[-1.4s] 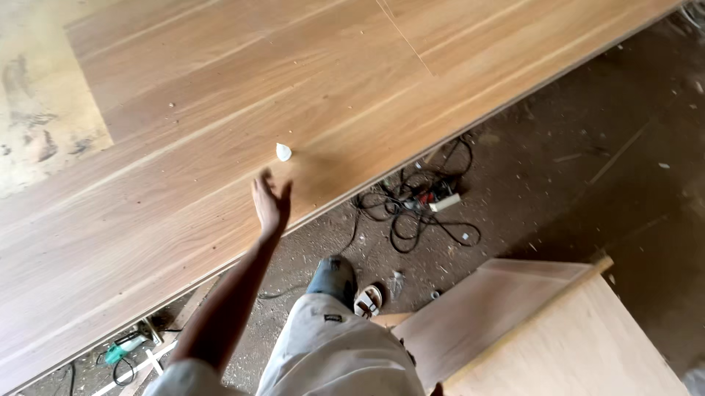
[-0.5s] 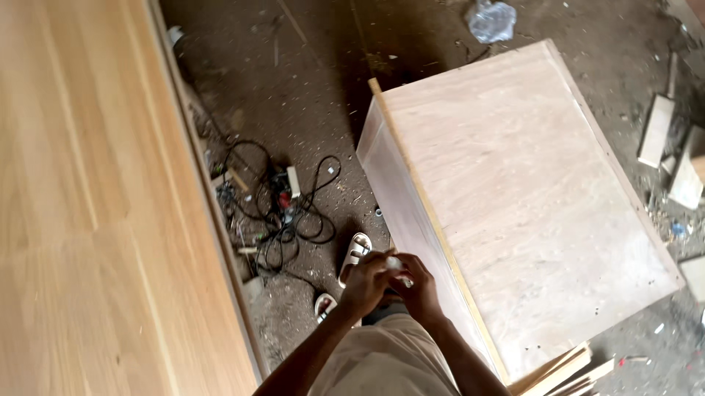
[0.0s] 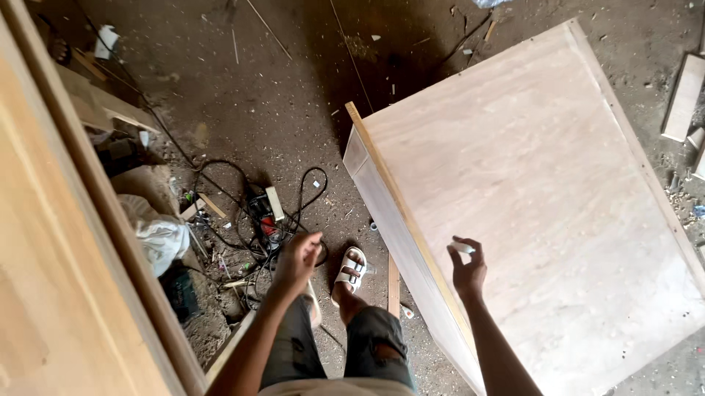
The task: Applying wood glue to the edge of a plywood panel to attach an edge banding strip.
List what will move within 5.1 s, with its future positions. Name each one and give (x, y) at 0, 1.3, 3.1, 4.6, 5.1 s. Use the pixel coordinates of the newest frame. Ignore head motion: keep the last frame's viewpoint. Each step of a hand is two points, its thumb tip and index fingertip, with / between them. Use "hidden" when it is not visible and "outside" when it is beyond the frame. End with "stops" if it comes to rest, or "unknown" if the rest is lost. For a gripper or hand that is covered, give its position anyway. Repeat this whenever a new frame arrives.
small white glue bottle: (463, 247) (456, 206) stops
long wooden edge banding strip: (416, 236) (390, 185) (362, 171) (370, 168) (372, 168)
left hand: (315, 248)/(318, 233) (355, 137)/(358, 128) (349, 128)/(347, 120) (353, 122)/(355, 118) (354, 121)/(355, 117)
right hand: (450, 248)/(461, 240) (399, 223)/(412, 208) unknown

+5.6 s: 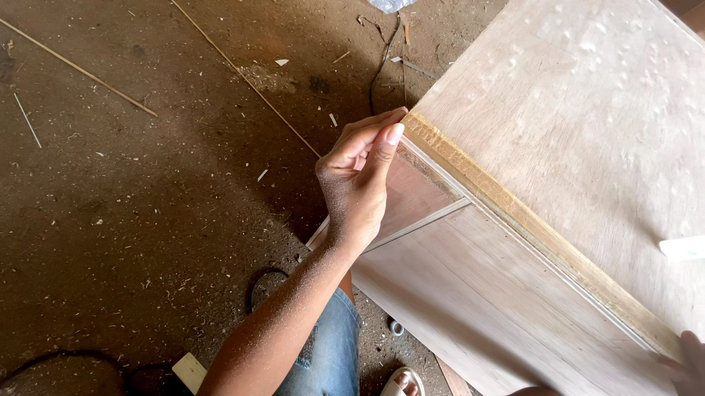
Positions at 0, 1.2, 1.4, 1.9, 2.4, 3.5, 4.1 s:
small white glue bottle: (683, 247) (683, 247) (683, 247) (683, 247) (684, 248) (499, 136) (497, 135)
long wooden edge banding strip: (549, 239) (538, 249) (541, 249) (547, 253) (555, 266) (584, 286) (580, 284)

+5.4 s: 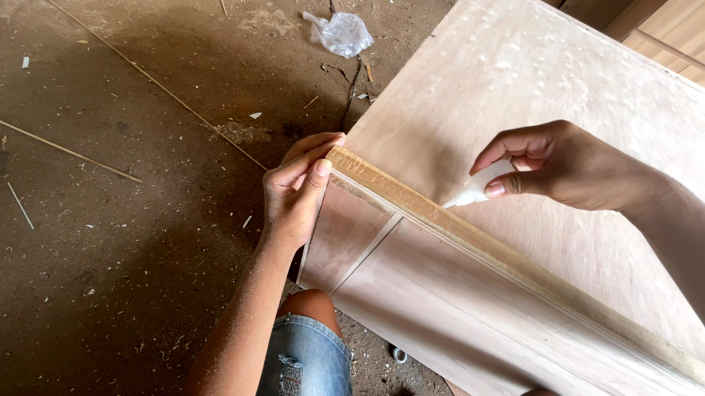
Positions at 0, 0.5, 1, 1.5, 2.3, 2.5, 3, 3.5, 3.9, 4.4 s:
small white glue bottle: (480, 184) (600, 174) (572, 244) (568, 248) (642, 284) (683, 309) (664, 335) (660, 341) (667, 278) (602, 262)
long wooden edge banding strip: (523, 270) (539, 275) (523, 265) (525, 260) (565, 281) (592, 296) (609, 306) (598, 300) (602, 290) (613, 300)
left hand: (326, 161)/(339, 143) (325, 162)/(336, 142) (325, 163)/(336, 142) (328, 163)/(337, 143) (482, 257)/(482, 233) (493, 259)/(485, 230) (560, 289)/(562, 257) (558, 277)/(564, 268) (556, 286)/(555, 270) (557, 294)/(556, 274)
right hand: (488, 192)/(474, 179) (564, 203)/(560, 194) (519, 290)/(530, 269) (519, 289)/(531, 276) (583, 329)/(588, 280) (619, 348)/(623, 305) (623, 345)/(631, 321) (618, 345)/(630, 324) (623, 324)/(608, 293) (598, 280)/(579, 260)

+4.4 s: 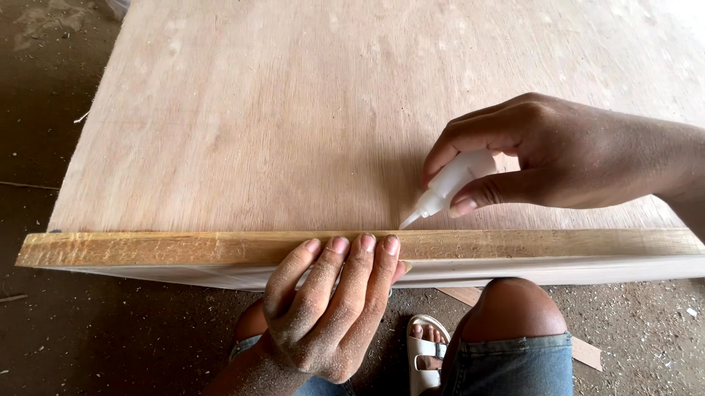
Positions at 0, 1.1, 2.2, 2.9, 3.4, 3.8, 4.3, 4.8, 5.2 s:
small white glue bottle: (452, 181) outside outside (676, 189) outside outside outside outside outside
long wooden edge banding strip: (463, 244) (544, 246) (634, 246) (648, 245) (641, 243) (647, 245) (655, 249) (661, 252) (703, 249)
left hand: (401, 269)/(391, 243) (416, 261)/(397, 242) (670, 295)/(656, 259) (658, 298)/(639, 257) (657, 297)/(634, 252) (659, 290)/(638, 257) (666, 278)/(646, 262) outside outside
right hand: (454, 207)/(431, 188) (685, 294)/(680, 213) (673, 267)/(679, 241) (675, 213)/(629, 197) outside/(674, 210) outside outside outside outside

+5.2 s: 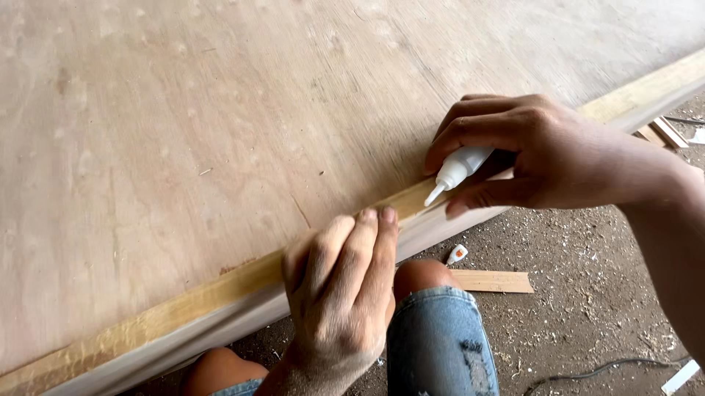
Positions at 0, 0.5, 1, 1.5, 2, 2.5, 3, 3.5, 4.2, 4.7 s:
small white glue bottle: (462, 165) (418, 149) (466, 131) (581, 110) (563, 131) (652, 73) (635, 89) (636, 88) (573, 67) (570, 69)
long wooden edge banding strip: (242, 280) (264, 276) (260, 287) (261, 290) (247, 290) (393, 198) (400, 175) (420, 178) (401, 194) (404, 194)
left hand: (388, 254)/(388, 214) (411, 252)/(395, 215) (392, 278)/(391, 220) (403, 242)/(387, 219) (418, 247)/(376, 226) (547, 139)/(527, 124) (518, 127)/(517, 126) (565, 127)/(546, 114) (550, 144)/(537, 123) (547, 146)/(532, 121)
right hand: (447, 209)/(426, 176) (427, 166)/(395, 168) (473, 143)/(447, 147) (552, 165)/(536, 104) (524, 178)/(520, 150) (619, 120)/(610, 96) (612, 128)/(584, 96) (614, 121)/(601, 99) (583, 85)/(550, 74) (574, 89)/(552, 86)

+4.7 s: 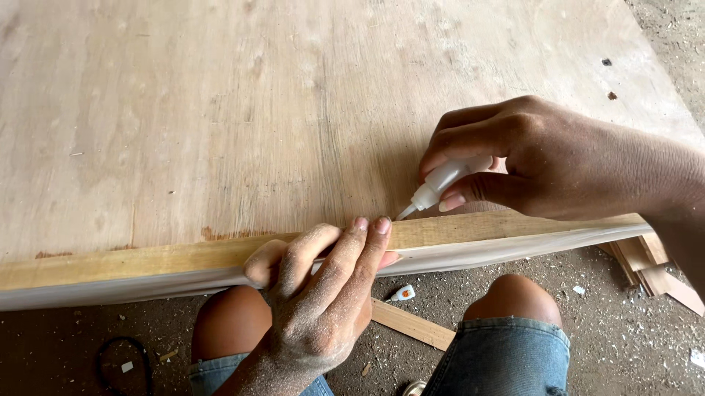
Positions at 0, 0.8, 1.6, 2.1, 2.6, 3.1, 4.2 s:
small white glue bottle: (444, 180) (609, 146) outside outside (683, 157) (698, 163) outside
long wooden edge banding strip: (193, 257) (240, 252) (368, 262) (480, 252) (465, 242) (488, 243) (490, 251)
left hand: (391, 252)/(382, 221) (389, 248)/(379, 225) (600, 277)/(576, 232) (666, 251)/(653, 215) (653, 255)/(642, 211) (654, 264)/(639, 211) (664, 240)/(652, 213)
right hand: (442, 202)/(422, 191) (594, 172)/(585, 136) (676, 237)/(682, 205) outside/(697, 167) (669, 179)/(636, 173) (678, 177)/(654, 184) outside

